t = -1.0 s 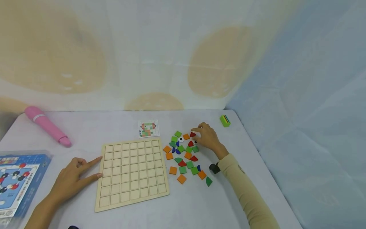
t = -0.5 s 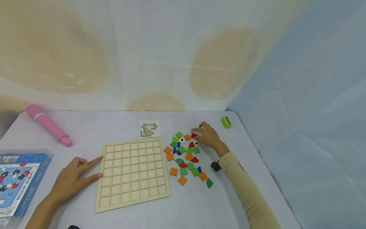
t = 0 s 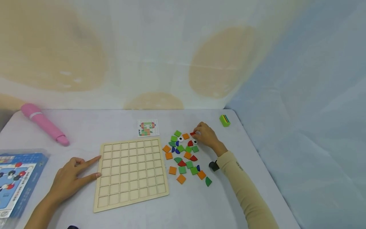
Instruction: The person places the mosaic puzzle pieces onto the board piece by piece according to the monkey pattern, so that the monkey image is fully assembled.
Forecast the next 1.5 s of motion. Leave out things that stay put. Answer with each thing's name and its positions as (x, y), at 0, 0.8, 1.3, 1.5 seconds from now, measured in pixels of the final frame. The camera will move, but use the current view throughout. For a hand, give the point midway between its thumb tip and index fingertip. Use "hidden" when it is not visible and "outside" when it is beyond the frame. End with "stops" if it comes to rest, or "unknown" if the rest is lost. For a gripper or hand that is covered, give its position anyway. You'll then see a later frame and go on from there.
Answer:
red quarter-circle tile: (193, 134) (193, 135) (191, 134) (181, 134)
right hand: (194, 135) (195, 134) (192, 135) (183, 135)

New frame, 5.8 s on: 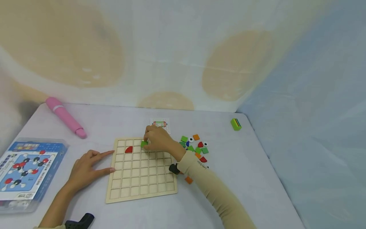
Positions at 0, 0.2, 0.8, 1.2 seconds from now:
light green square tile: (144, 144) (139, 147) stops
right hand: (146, 145) (140, 148) (138, 150) (161, 138)

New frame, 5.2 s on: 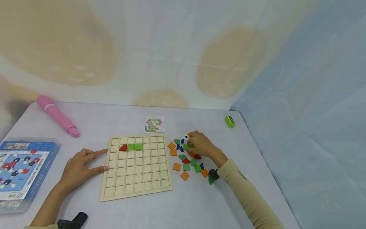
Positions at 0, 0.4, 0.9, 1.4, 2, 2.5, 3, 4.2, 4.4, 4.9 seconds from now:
light green square tile: (186, 147) (170, 142) (147, 146) stops
right hand: (188, 149) (172, 144) (149, 147) (149, 147) (188, 138) (197, 141) stops

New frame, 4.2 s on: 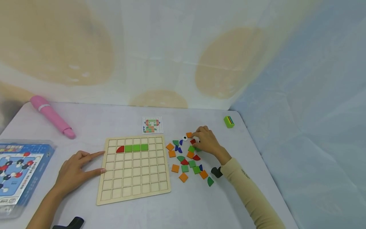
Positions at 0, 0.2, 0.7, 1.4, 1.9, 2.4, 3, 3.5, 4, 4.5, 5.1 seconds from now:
red quarter-circle tile: (193, 141) (193, 140) (193, 140) (170, 142) (152, 145) stops
blue semicircle tile: (181, 142) (181, 142) (181, 142) (181, 142) (181, 142) (181, 142) (181, 142) (181, 142) (181, 141) (172, 139) (124, 151)
right hand: (193, 142) (193, 143) (192, 142) (170, 143) (152, 147) (153, 148) (159, 143) (182, 141) (182, 143) (173, 141) (127, 152)

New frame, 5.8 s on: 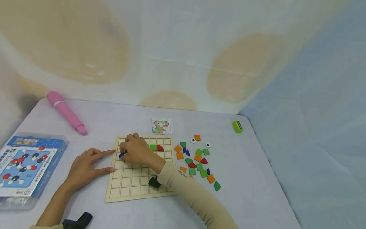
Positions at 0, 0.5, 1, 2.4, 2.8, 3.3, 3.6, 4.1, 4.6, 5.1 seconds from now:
orange square tile: (178, 149) (178, 149) hidden (177, 146) (146, 150) (130, 156) stops
right hand: (123, 157) (123, 155) (168, 142) (177, 147) (147, 152) (131, 157) (130, 156) (129, 155) (128, 156) (142, 148)

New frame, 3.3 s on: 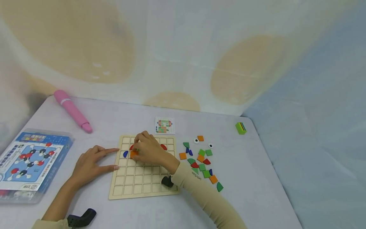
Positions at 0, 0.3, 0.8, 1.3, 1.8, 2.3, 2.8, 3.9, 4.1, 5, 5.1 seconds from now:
right hand: (134, 155) (133, 154) (132, 154) (131, 155) (145, 147) (188, 147) (203, 148) (196, 142) (195, 143) (191, 142) unknown

